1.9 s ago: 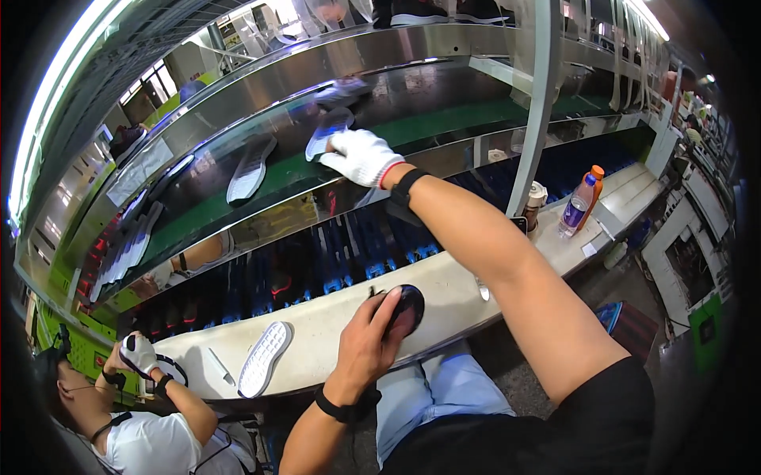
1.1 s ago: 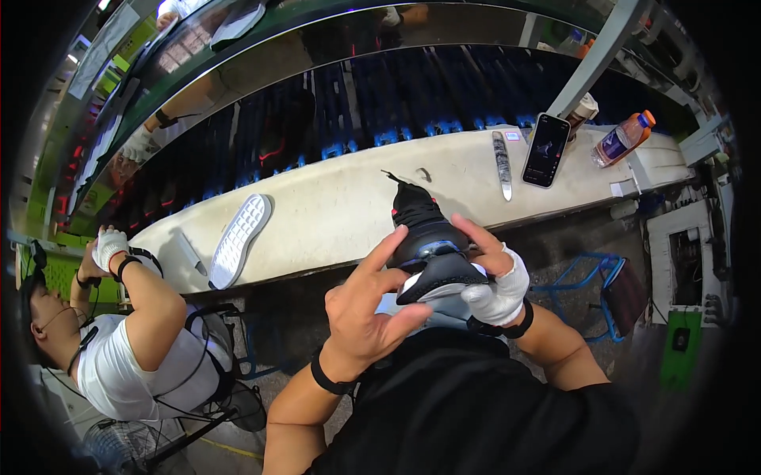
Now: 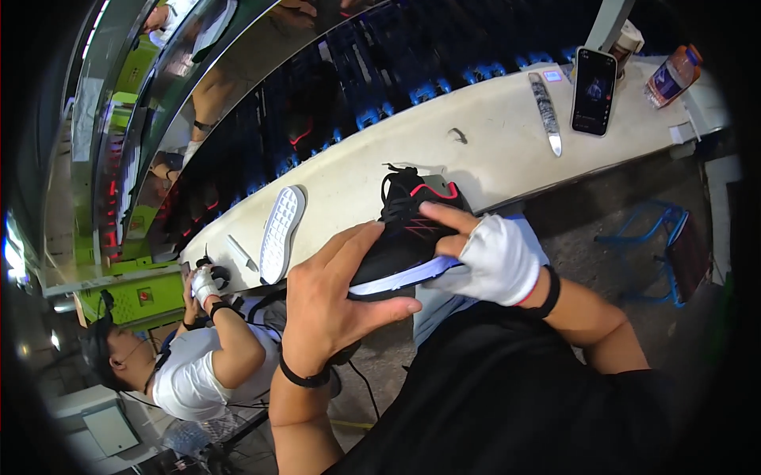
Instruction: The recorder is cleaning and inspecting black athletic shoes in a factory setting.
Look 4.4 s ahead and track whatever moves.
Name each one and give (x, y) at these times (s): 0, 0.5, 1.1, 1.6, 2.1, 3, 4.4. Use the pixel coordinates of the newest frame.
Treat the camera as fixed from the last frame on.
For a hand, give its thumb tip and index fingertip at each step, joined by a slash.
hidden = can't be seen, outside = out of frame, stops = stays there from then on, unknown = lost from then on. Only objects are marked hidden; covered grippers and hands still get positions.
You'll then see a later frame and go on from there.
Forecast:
black shoe upper with red trim: (402, 235) (395, 239) (479, 220) (474, 220) (480, 223) (348, 181) (354, 249)
white shoe sole with black tread: (404, 279) (404, 273) (497, 268) (498, 276) (490, 269) (394, 152) (369, 290)
left hand: (420, 303)/(378, 221) (392, 300)/(354, 250) (497, 270)/(475, 247) (489, 275)/(467, 265) (435, 253)/(418, 229) (370, 208)/(332, 142) (368, 315)/(337, 251)
right hand: (435, 276)/(451, 255) (453, 251)/(467, 229) (488, 306)/(520, 222) (494, 301)/(524, 229) (558, 278)/(565, 223) (401, 113)/(379, 72) (394, 291)/(382, 228)

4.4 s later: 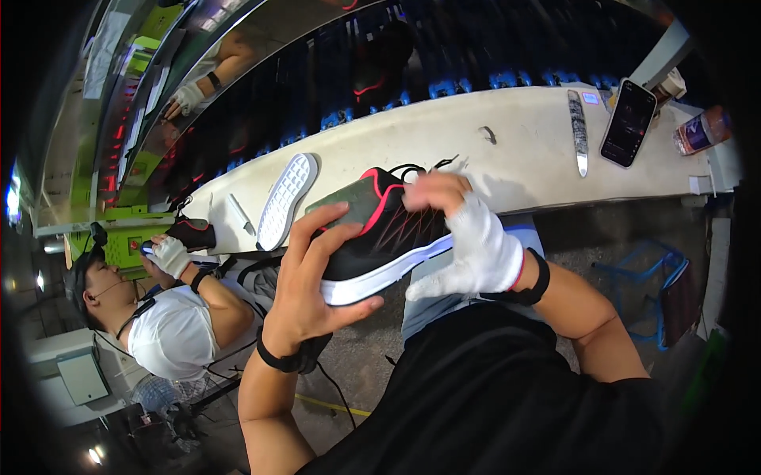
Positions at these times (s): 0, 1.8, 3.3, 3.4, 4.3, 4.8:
black shoe upper with red trim: (380, 62) (476, 139) (519, 216) (518, 215) (443, 213) (426, 223)
white shoe sole with black tread: hidden hidden (533, 287) (532, 286) (442, 257) (435, 254)
left hand: (379, 298)/(362, 226) (463, 157)/(455, 110) (513, 295)/(477, 271) (513, 294)/(475, 271) (431, 291)/(396, 209) (387, 278)/(363, 220)

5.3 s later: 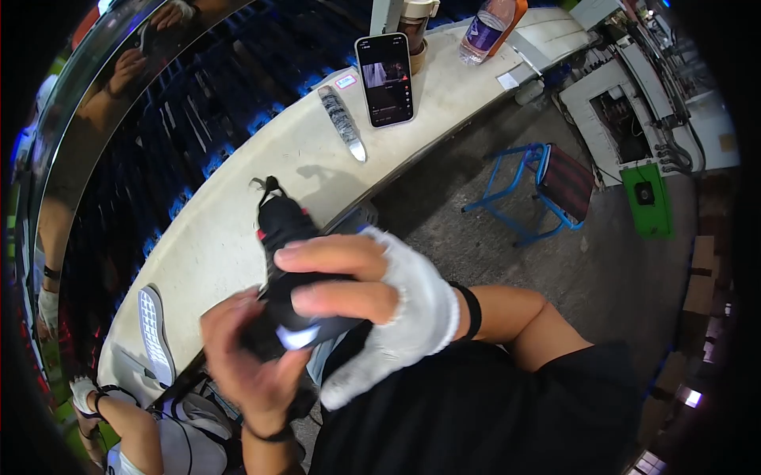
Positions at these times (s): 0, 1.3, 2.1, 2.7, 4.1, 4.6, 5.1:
black shoe upper with red trim: (291, 255) (306, 271) (151, 285) (178, 260) (225, 336) (208, 325) (200, 320)
white shoe sole with black tread: (303, 336) (293, 345) (161, 258) (167, 260) (225, 395) (205, 374) (196, 368)
left hand: (316, 338)/(244, 305) (299, 293)/(278, 282) (203, 317)/(154, 247) (200, 275)/(155, 226) (268, 398)/(185, 343) (241, 380)/(186, 331) (235, 369)/(195, 330)
right hand: (326, 378)/(301, 288) (395, 350)/(363, 266) (180, 305)/(140, 223) (161, 211)/(149, 185) (275, 349)/(266, 345) (252, 344)/(246, 336) (243, 352)/(243, 341)

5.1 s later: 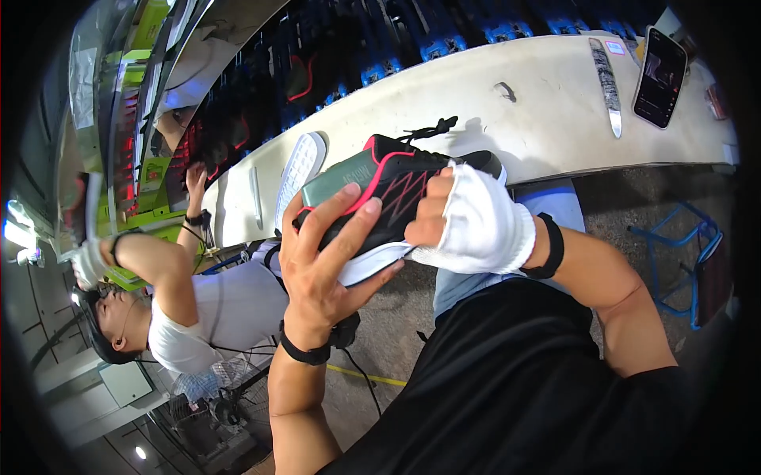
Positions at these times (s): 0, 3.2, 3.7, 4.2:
right hand: (419, 253)/(429, 243) (603, 315)/(604, 282) (376, 343)/(366, 314) (511, 100)/(522, 108)

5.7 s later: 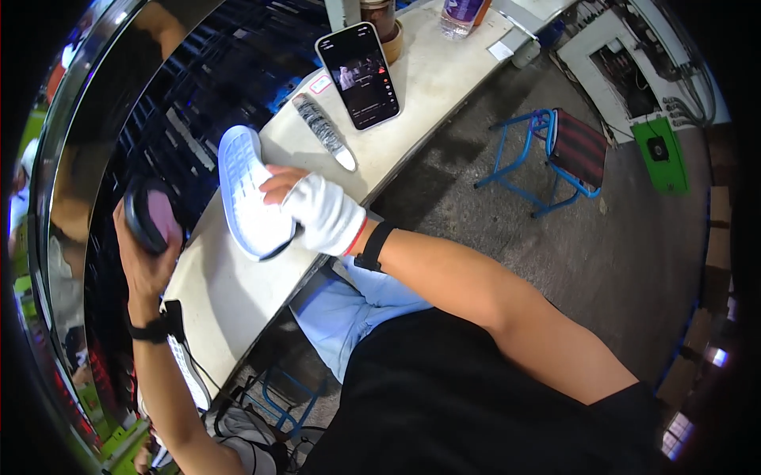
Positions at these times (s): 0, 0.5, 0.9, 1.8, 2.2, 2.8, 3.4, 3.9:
black shoe upper with red trim: (151, 216) (247, 318) (281, 321) (263, 324) (269, 326) (239, 345) (240, 345) (281, 327)
white shoe sole with black tread: (252, 194) (255, 185) (342, 300) (319, 370) (324, 366) (262, 388) (262, 370) (307, 376)
left hand: (166, 233)/(132, 193) (273, 337)/(201, 313) (290, 356)/(251, 345) (329, 385)/(282, 374) (329, 388)/(283, 386) (294, 395)/(194, 340) (260, 404)/(209, 374) (328, 351)/(280, 366)
right hand: (288, 217)/(270, 204) (282, 201)/(275, 187) (378, 352)/(370, 289) (341, 373)/(332, 342) (346, 363)/(340, 333) (285, 372)/(289, 353) (296, 334)/(293, 304) (316, 410)/(265, 343)

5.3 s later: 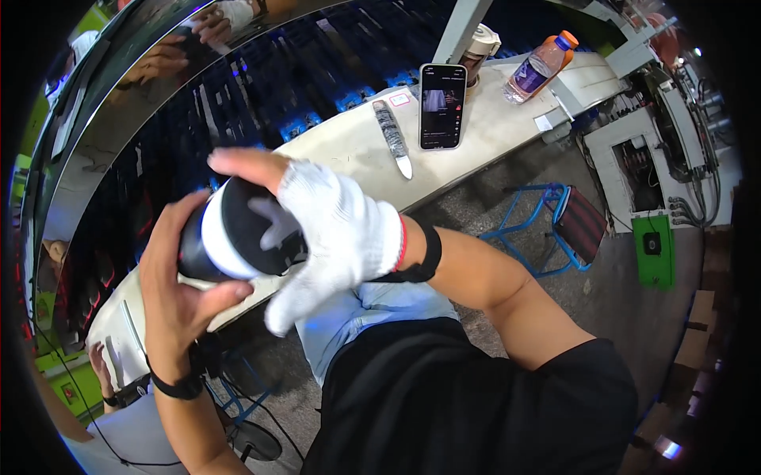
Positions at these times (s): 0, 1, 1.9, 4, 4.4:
black shoe upper with red trim: (200, 243) (325, 178) (274, 294) hidden hidden
white shoe sole with black tread: (247, 228) (357, 144) (291, 345) hidden hidden
left hand: (260, 291)/(202, 197) (315, 203)/(289, 141) (338, 382)/(244, 295) unknown
right hand: (279, 330)/(227, 158) (368, 116)/(323, 83) (317, 302)/(328, 293) (309, 233)/(315, 219) (311, 222)/(324, 210)

